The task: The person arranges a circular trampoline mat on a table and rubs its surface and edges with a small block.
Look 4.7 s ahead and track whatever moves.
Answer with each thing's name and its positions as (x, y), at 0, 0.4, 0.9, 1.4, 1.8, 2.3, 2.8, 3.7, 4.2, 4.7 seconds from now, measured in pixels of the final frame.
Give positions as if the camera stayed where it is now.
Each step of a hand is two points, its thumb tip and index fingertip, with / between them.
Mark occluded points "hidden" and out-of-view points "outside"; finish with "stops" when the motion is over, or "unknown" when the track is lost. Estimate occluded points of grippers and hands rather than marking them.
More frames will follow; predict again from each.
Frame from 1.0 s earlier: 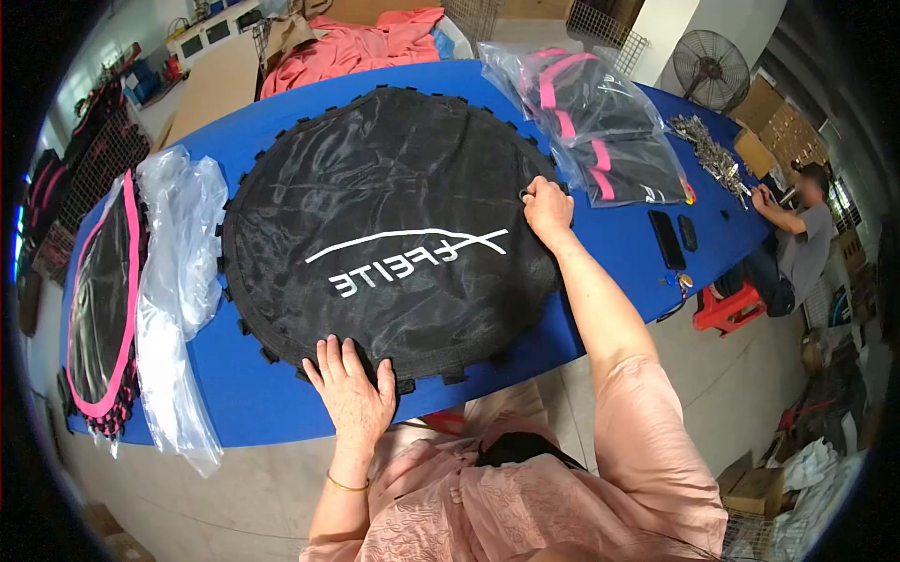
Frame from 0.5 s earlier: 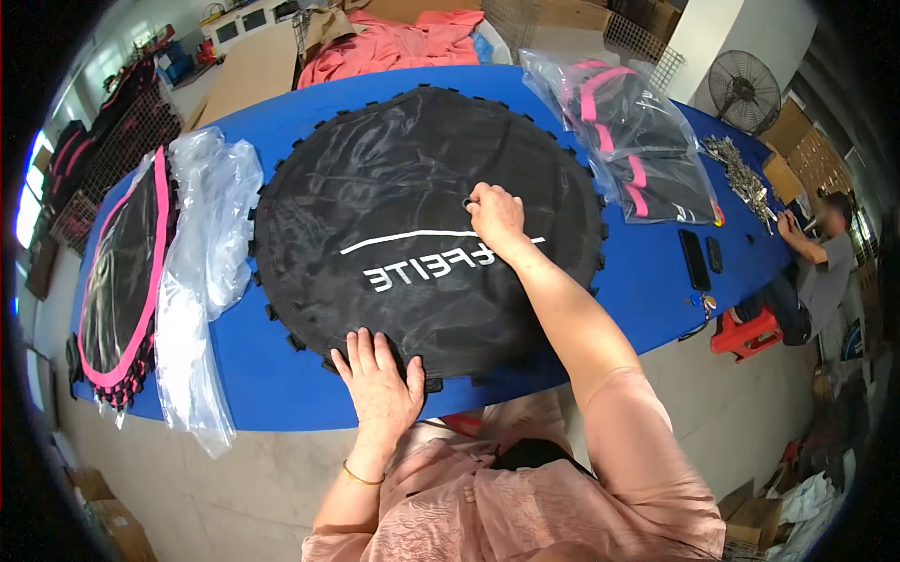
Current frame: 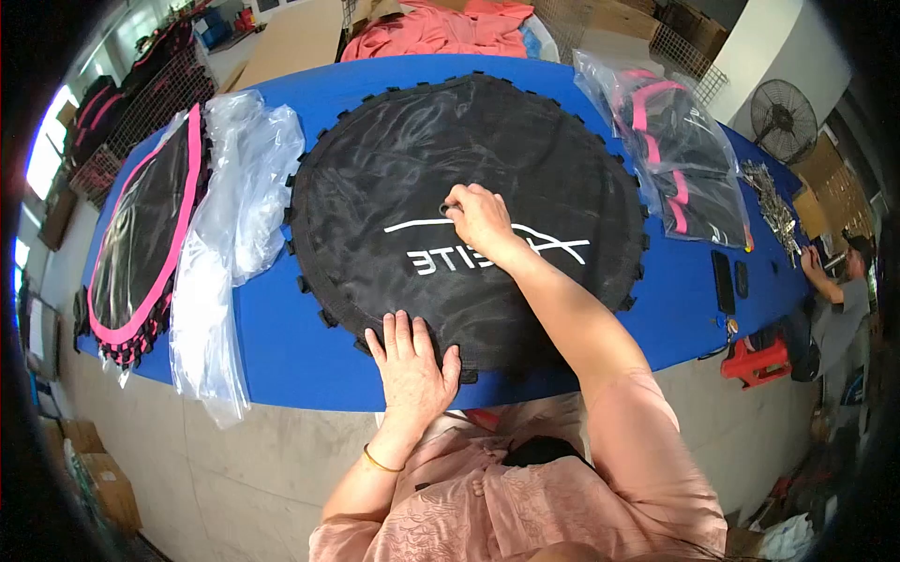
small dark block: (446, 211) (443, 279) (476, 300) (560, 259) (565, 271) stops
left hand: (449, 350)/(415, 320) (451, 348)/(416, 319) (449, 347)/(415, 318) (446, 348)/(431, 328) outside outside outside (504, 551)/(539, 547) outside outside
right hand: (449, 210)/(452, 202) (449, 281)/(448, 272) (483, 302)/(487, 293) (563, 261)/(573, 255) (571, 274)/(578, 269) (568, 277)/(574, 269) (568, 278)/(573, 271) (570, 278)/(573, 270) (570, 275)/(571, 264) (572, 273)/(573, 262)

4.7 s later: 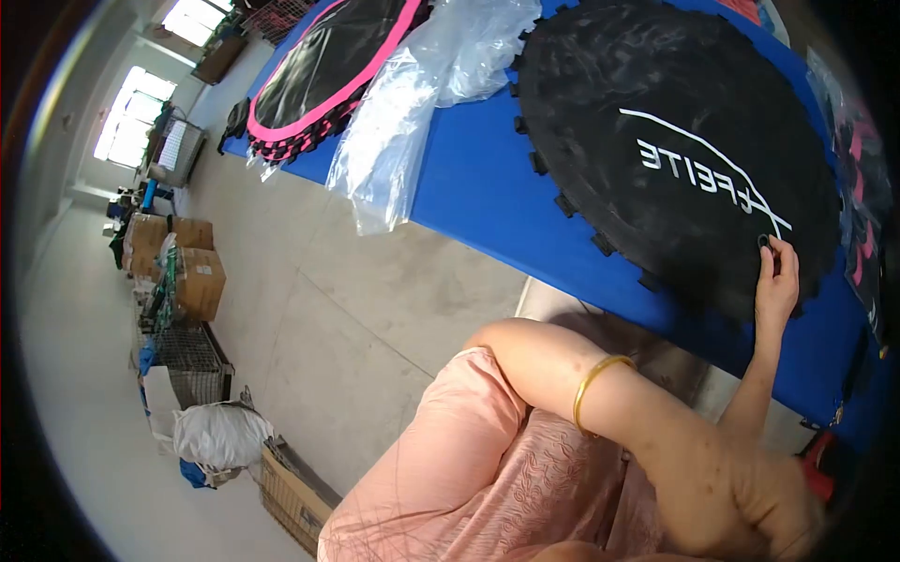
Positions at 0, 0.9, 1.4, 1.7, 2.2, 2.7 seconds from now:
small dark block: (764, 240) (764, 240) (762, 243) (743, 220) (717, 219) (656, 174)
right hand: (768, 248)/(772, 240) (769, 249)/(773, 240) (766, 251)/(771, 243) (747, 223)/(753, 217) (721, 224)/(727, 216) (660, 178)/(666, 170)

